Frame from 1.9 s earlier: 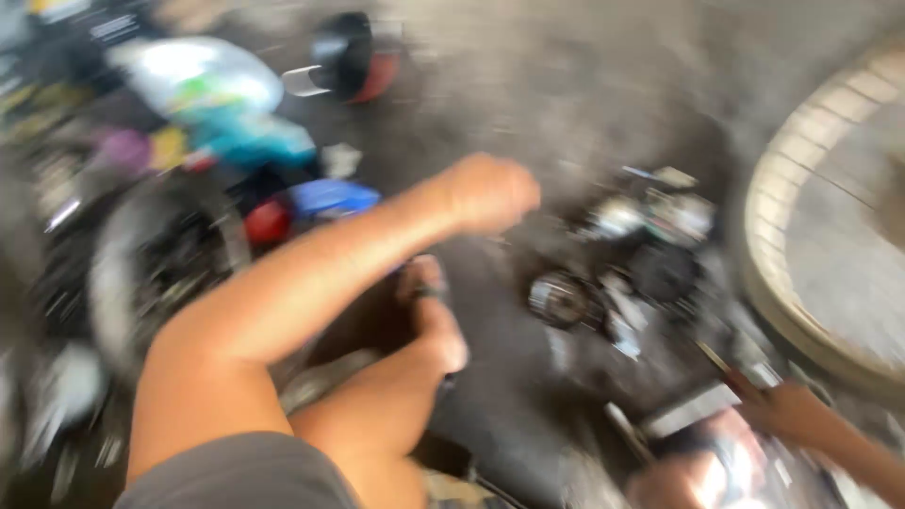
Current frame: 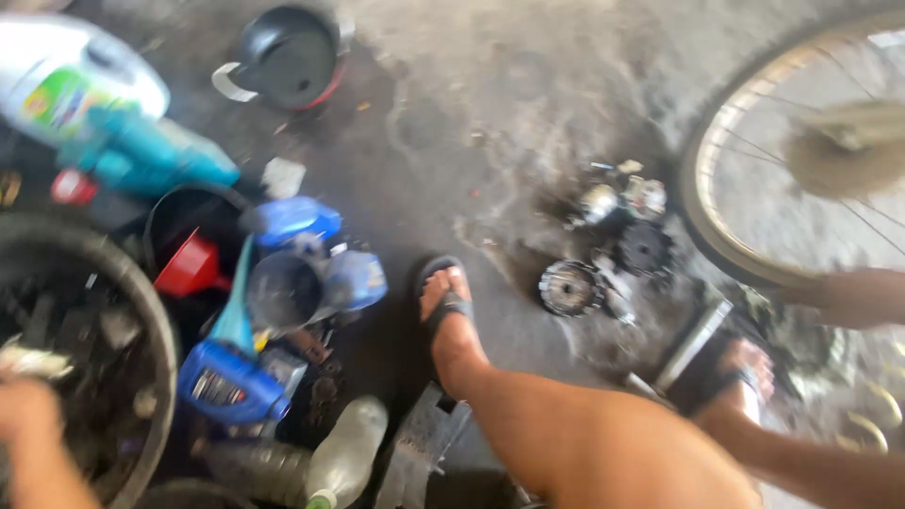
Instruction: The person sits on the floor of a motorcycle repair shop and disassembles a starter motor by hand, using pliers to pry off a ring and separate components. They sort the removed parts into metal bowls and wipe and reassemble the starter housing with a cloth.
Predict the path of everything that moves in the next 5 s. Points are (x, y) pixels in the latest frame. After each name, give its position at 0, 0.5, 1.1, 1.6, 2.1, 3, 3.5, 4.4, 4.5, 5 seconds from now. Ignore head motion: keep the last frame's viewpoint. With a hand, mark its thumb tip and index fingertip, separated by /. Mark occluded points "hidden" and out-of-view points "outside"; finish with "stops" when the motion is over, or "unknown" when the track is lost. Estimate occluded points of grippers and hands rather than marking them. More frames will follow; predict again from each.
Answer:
flanged metal housing: hidden hidden (632, 320) (659, 311) (673, 345) (650, 354) (674, 350) (684, 340) (683, 338) (672, 331)
right hand: (730, 316)/(721, 312) (595, 314)/(591, 303) (601, 285)/(599, 264) (782, 365)/(790, 335) (752, 368)/(736, 336) (777, 411)/(778, 370) (740, 370)/(731, 323) (718, 339)/(691, 326) (718, 332)/(693, 323) (712, 345)/(695, 328)

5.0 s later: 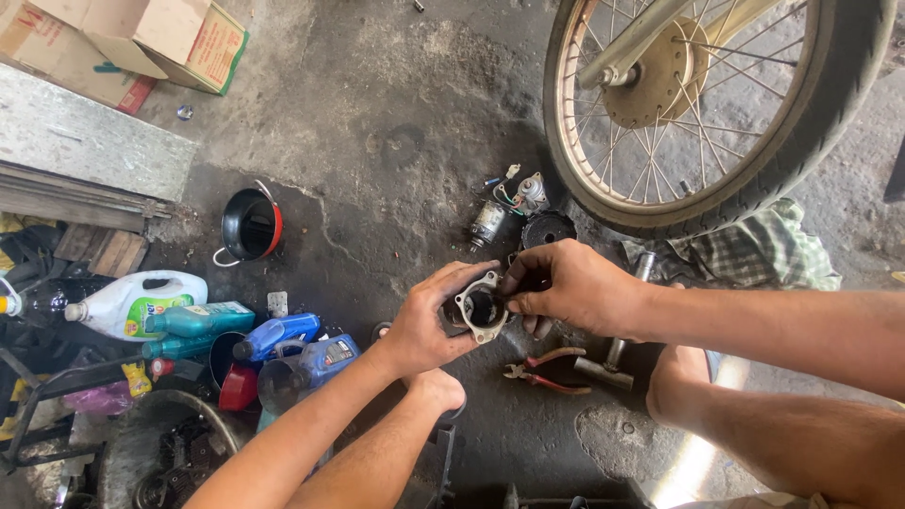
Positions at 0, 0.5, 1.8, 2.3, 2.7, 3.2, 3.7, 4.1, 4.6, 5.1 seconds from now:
flanged metal housing: (478, 307) (469, 301) (445, 293) (388, 301) (128, 431) hidden hidden hidden hidden hidden
red-handled cutting pliers: (542, 372) (542, 372) (542, 372) (542, 372) (542, 372) (542, 372) (542, 372) (542, 372) (539, 374) (539, 289)
left hand: (488, 335)/(495, 263) (482, 323)/(484, 266) (451, 308)/(452, 257) (399, 314)/(374, 265) (138, 450)/(116, 417) (439, 312)/(436, 291) (508, 303)/(508, 298) (482, 286)/(473, 279) (462, 269)/(450, 272) (470, 274)/(474, 251)
right hand: (513, 308)/(507, 300) (513, 311)/(509, 302) (546, 282)/(541, 261) (600, 257)/(605, 247) unknown

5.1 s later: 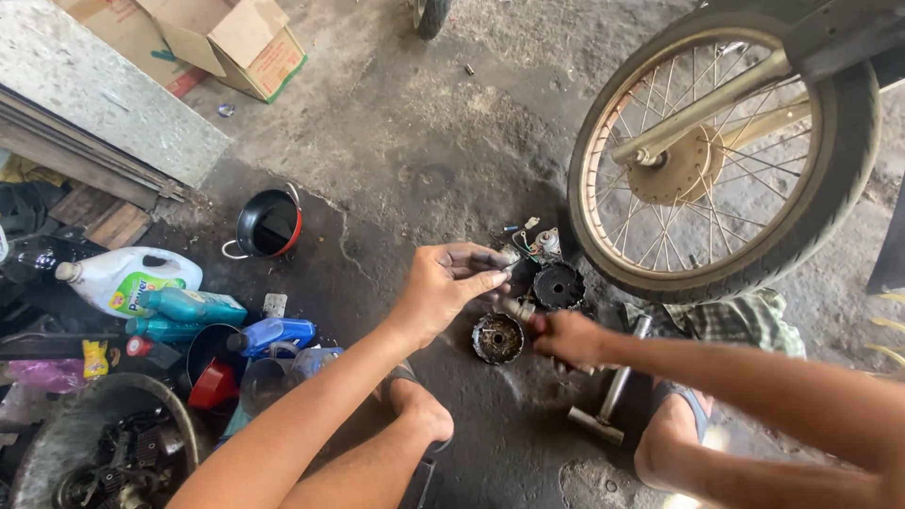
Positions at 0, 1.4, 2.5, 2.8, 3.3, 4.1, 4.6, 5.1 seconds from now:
red-handled cutting pliers: (536, 321) (574, 313) (567, 322) (564, 328) (556, 325) (563, 340) (552, 355) (548, 366)
left hand: (498, 276)/(503, 258) (506, 290)/(507, 281) (518, 304)/(518, 302) (518, 306)/(517, 303) (511, 304)/(511, 301) (504, 319)/(505, 310) (509, 331)/(512, 320) (497, 335)/(500, 326)
right hand: (535, 343)/(541, 338) (573, 351)/(579, 345) (569, 351)/(563, 312) (562, 350)/(571, 331) (557, 341)/(552, 337) (555, 367)/(567, 381) (550, 382)/(555, 391) (547, 395)/(554, 398)

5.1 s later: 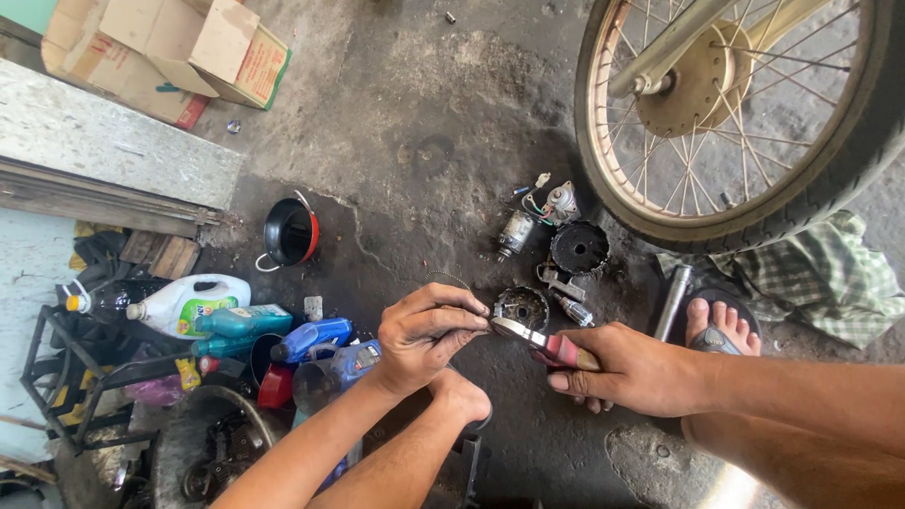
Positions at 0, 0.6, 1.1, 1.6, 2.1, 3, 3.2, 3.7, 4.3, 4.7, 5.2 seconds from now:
thin black ring: (450, 280) hidden hidden (456, 386) (457, 387) hidden hidden (454, 362) (467, 381) (458, 385) (446, 397)
left hand: (482, 330)/(480, 322) (475, 335)/(481, 325) (466, 331)/(470, 324) (464, 338)/(468, 333) (466, 331)/(471, 326) (467, 334)/(465, 329) (466, 333)/(464, 325) (464, 329)/(463, 321) (474, 336)/(477, 334) (475, 343)/(478, 339) (477, 356)/(480, 349)
right hand: (550, 383)/(565, 381) (551, 389)/(567, 384) (548, 394)/(563, 383) (545, 393)/(555, 381) (537, 385)/(555, 379) (535, 387)/(559, 384) (536, 387)/(561, 381) (542, 392)/(542, 386) (548, 374)/(528, 310) (557, 377)/(531, 314) (564, 380)/(528, 326)

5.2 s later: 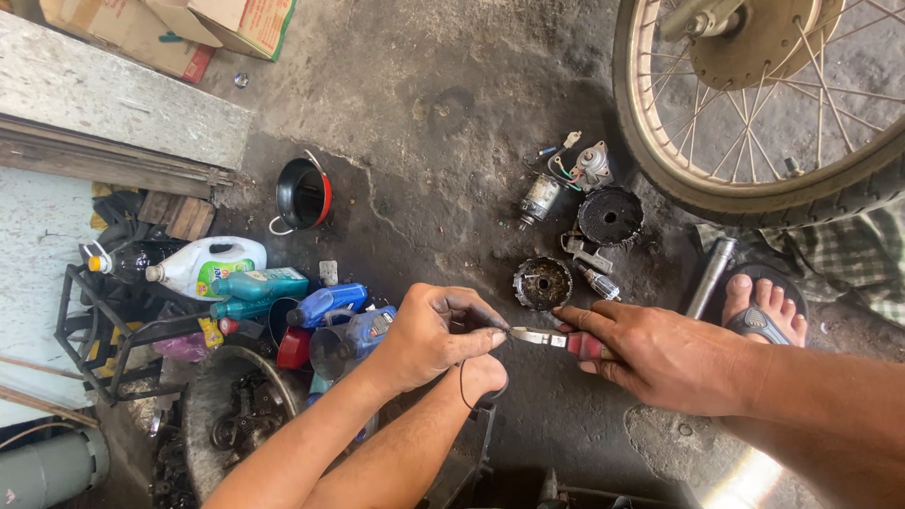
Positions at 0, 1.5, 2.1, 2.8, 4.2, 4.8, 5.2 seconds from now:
thin black ring: (462, 382) (483, 369) (467, 376) (458, 355) (460, 370) stops
left hand: (496, 339)/(500, 331) (505, 333)/(508, 323) (504, 333)/(502, 328) (491, 314)/(494, 309) (495, 332)/(497, 320) stops
right hand: (592, 367)/(553, 305) (584, 374)/(586, 359) (579, 375)/(586, 371) (567, 356)/(583, 343) (572, 375)/(570, 357) (574, 373)/(564, 348) (576, 367)/(550, 325)

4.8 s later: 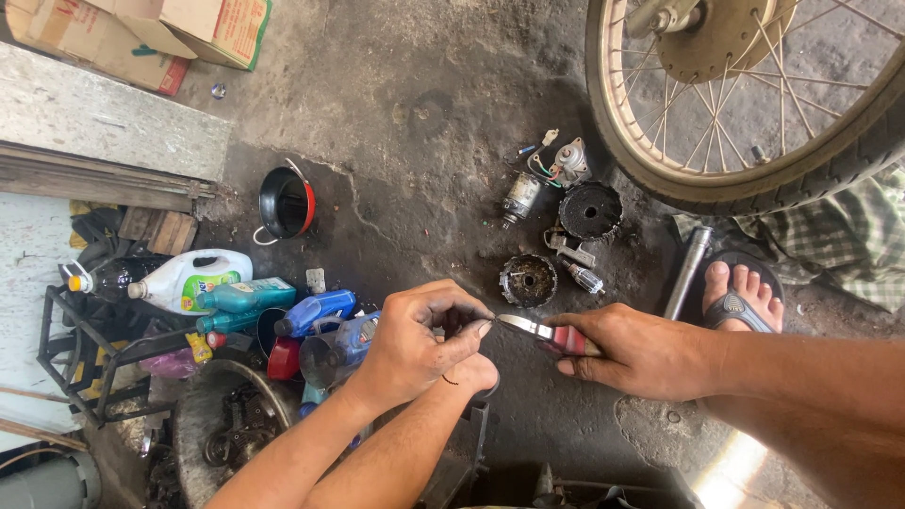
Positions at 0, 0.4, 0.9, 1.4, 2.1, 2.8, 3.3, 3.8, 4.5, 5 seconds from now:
thin black ring: (447, 378) (450, 378) (452, 376) (454, 377) (476, 296) (489, 305) (488, 312) (489, 312) (479, 303) (493, 303)
left hand: (481, 332)/(483, 324) (482, 329)/(484, 320) (484, 326)/(486, 321) (487, 322)/(488, 318) (474, 308)/(472, 306) (484, 317)/(479, 311) (486, 322)/(481, 320) (485, 324)/(479, 319) (473, 313)/(469, 306) (487, 314)/(485, 304)
right hand: (559, 369)/(549, 345) (561, 364)/(534, 323) (569, 358)/(541, 307) (579, 354)/(541, 292) (531, 366)/(538, 369) (547, 374)/(558, 380) (550, 378)/(556, 369) (556, 371)/(544, 336) (545, 370)/(547, 380) (557, 363)/(543, 326)

